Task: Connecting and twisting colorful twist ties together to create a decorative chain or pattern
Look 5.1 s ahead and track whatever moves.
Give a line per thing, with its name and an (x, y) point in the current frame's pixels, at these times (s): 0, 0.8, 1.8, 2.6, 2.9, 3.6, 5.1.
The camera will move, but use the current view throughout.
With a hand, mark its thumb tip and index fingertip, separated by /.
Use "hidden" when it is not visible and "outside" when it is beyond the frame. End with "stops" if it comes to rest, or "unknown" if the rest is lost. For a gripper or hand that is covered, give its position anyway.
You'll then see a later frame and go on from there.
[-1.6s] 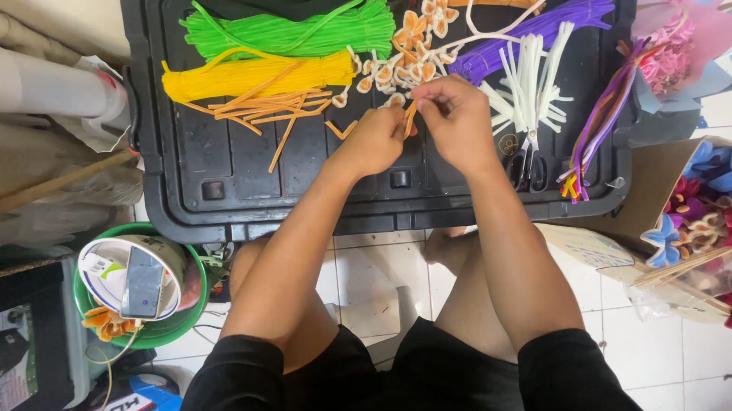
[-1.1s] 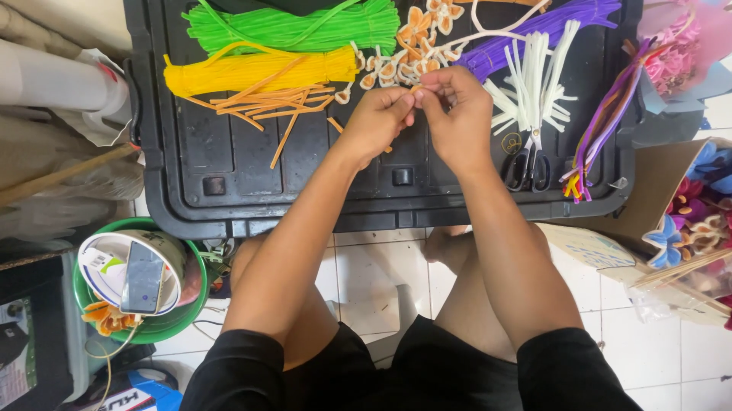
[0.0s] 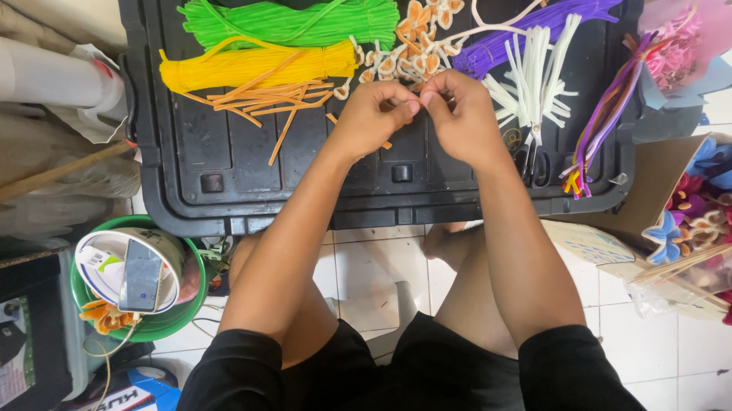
short orange pipe cleaner: (416, 96) (384, 93) (385, 89) (380, 88) (381, 87) (382, 88) (405, 93)
left hand: (419, 104)/(418, 112) (383, 67)/(387, 69) (388, 72)/(393, 73) (379, 68)/(387, 66) (382, 68)/(387, 71) (379, 71)/(382, 75) (405, 91)/(408, 96)
right hand: (428, 93)/(425, 101) (387, 102)/(382, 104) (380, 107)/(382, 111) (379, 104)/(380, 113) (376, 107)/(378, 113) (379, 106)/(388, 123) (417, 84)/(411, 87)

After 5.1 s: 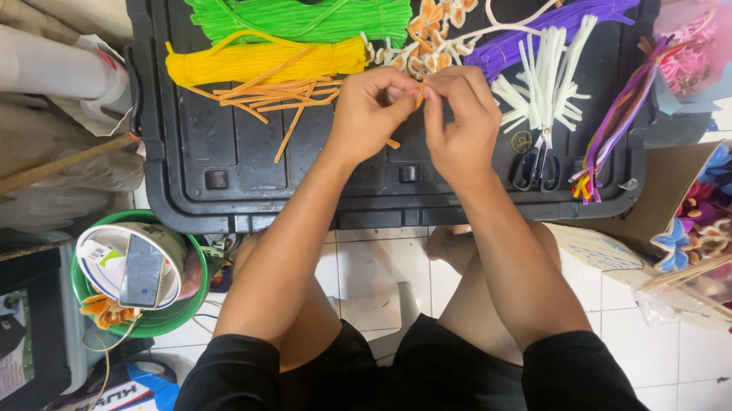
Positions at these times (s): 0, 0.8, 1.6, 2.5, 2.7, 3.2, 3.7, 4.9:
short orange pipe cleaner: (420, 95) hidden hidden hidden hidden hidden (402, 132) (412, 141)
left hand: (418, 92)/(421, 97) (429, 113)/(428, 114) (426, 80)/(435, 79) (417, 76)/(426, 74) (410, 82)/(411, 80) (415, 96)/(420, 93) (400, 117)/(377, 134) (409, 98)/(425, 105)
right hand: (433, 85)/(426, 88) (433, 105)/(433, 109) (412, 103)/(405, 107) (415, 90)/(414, 118) (416, 91)/(407, 107) (421, 98)/(422, 86) (517, 81)/(525, 69) (440, 103)/(431, 93)

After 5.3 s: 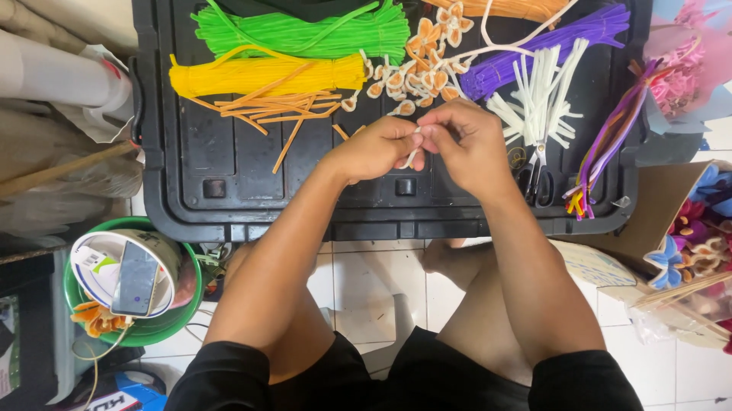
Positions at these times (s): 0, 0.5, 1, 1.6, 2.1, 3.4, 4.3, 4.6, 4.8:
short orange pipe cleaner: (387, 157) (387, 157) (387, 157) (387, 157) (387, 157) (387, 157) (386, 155) (398, 133) (386, 97)
short white pipe cleaner: (413, 150) (423, 107) (413, 109) (401, 112) (397, 107) (411, 92) (421, 113) (426, 114) (401, 140)
left hand: (422, 138)/(426, 162) (420, 112)/(426, 138) (428, 130)/(434, 126) (395, 90)/(405, 85) (389, 86)/(398, 81) (413, 106)/(415, 96) (375, 154)/(370, 150) (384, 132)/(381, 133) (378, 101)/(376, 99)
right hand: (426, 124)/(421, 123) (432, 108)/(427, 100) (436, 125)/(438, 127) (406, 126)/(407, 119) (404, 124)/(401, 120) (408, 120)/(405, 120) (432, 111)/(428, 111) (435, 110)/(433, 110) (411, 133)/(409, 131)

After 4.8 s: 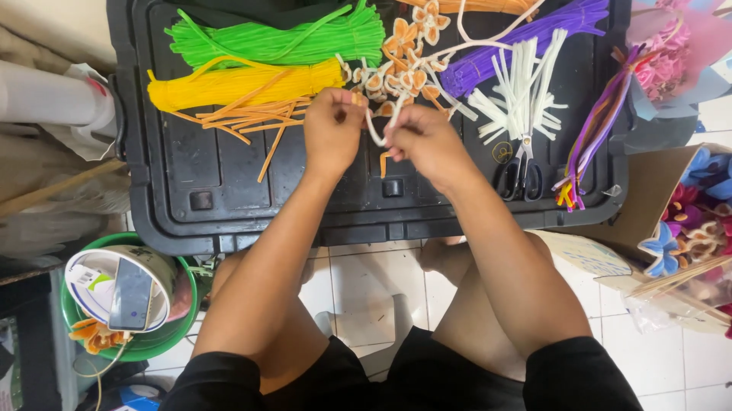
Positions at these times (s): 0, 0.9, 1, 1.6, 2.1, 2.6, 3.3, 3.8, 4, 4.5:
short orange pipe cleaner: (384, 159) (384, 159) (384, 159) (384, 159) (384, 159) (384, 159) (384, 159) (385, 164) (388, 145) (387, 123)
short orange pipe cleaner: (358, 100) hidden hidden (389, 130) (393, 134) (397, 138) hidden hidden hidden (389, 131)
short white pipe cleaner: (382, 142) (392, 108) (392, 111) (394, 107) (400, 111) (405, 106) (402, 107) (355, 84) (357, 85) (401, 108)
left hand: (357, 103)/(354, 102) (396, 113)/(400, 110) (397, 111)/(399, 106) (396, 113)/(397, 104) (401, 122)/(405, 137) (398, 123)/(412, 135) (393, 113)/(405, 127) (353, 97)/(371, 103) (357, 99)/(373, 106) (393, 116)/(403, 121)
right hand: (391, 134)/(389, 132) (398, 106)/(401, 107) (402, 108)/(402, 110) (404, 105)/(405, 105) (400, 114)/(394, 107) (398, 116)/(400, 119) (415, 93)/(415, 90) (398, 162)/(401, 161) (409, 141)/(407, 147) (407, 111)/(406, 111)

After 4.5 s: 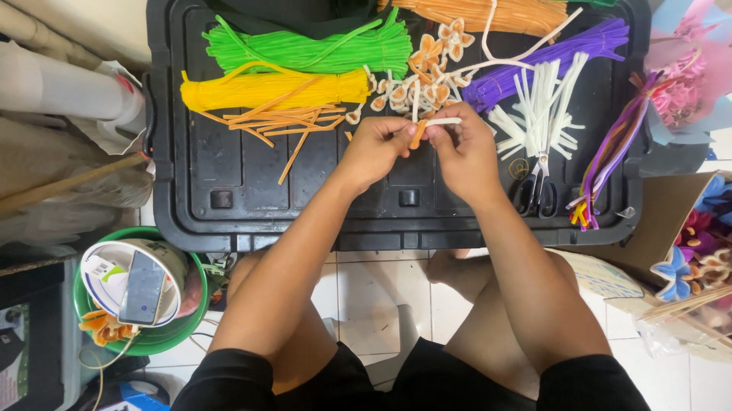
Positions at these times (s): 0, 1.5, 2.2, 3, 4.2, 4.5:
short white pipe cleaner: (424, 120) (427, 119) (418, 120) (409, 116) (427, 130) (437, 128)
left hand: (415, 128)/(425, 133) (423, 122)/(422, 115) (412, 118)/(415, 120) (399, 113)/(408, 113) (428, 147)/(428, 164) (431, 152)/(438, 172)
right hand: (430, 123)/(430, 123) (430, 123)/(432, 110) (415, 126)/(406, 136) (417, 129)/(418, 122) (427, 143)/(419, 133) (429, 134)/(433, 139)

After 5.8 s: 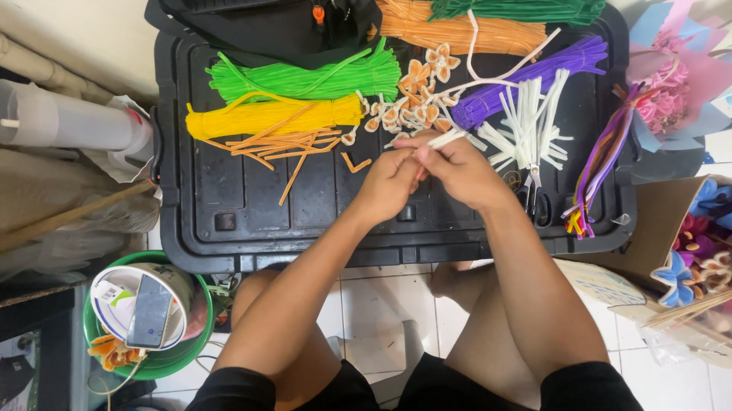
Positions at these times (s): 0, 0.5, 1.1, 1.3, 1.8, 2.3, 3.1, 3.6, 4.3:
short white pipe cleaner: (440, 140) (435, 138) (424, 142) (421, 142) (421, 142) (411, 135) (416, 167) (425, 148) (418, 163)
left hand: (417, 156)/(423, 182) (410, 154)/(418, 176) (408, 150)/(417, 173) (406, 150)/(415, 172) (409, 144)/(417, 163) (397, 143)/(405, 152) (403, 178)/(412, 189) (414, 159)/(413, 174) (406, 165)/(412, 176)
right hand: (418, 147)/(398, 142) (415, 134)/(410, 168) (420, 138)/(415, 155) (417, 138)/(415, 153) (419, 140)/(417, 157) (420, 140)/(422, 142) (416, 172)/(425, 191) (425, 154)/(426, 154) (440, 160)/(428, 154)

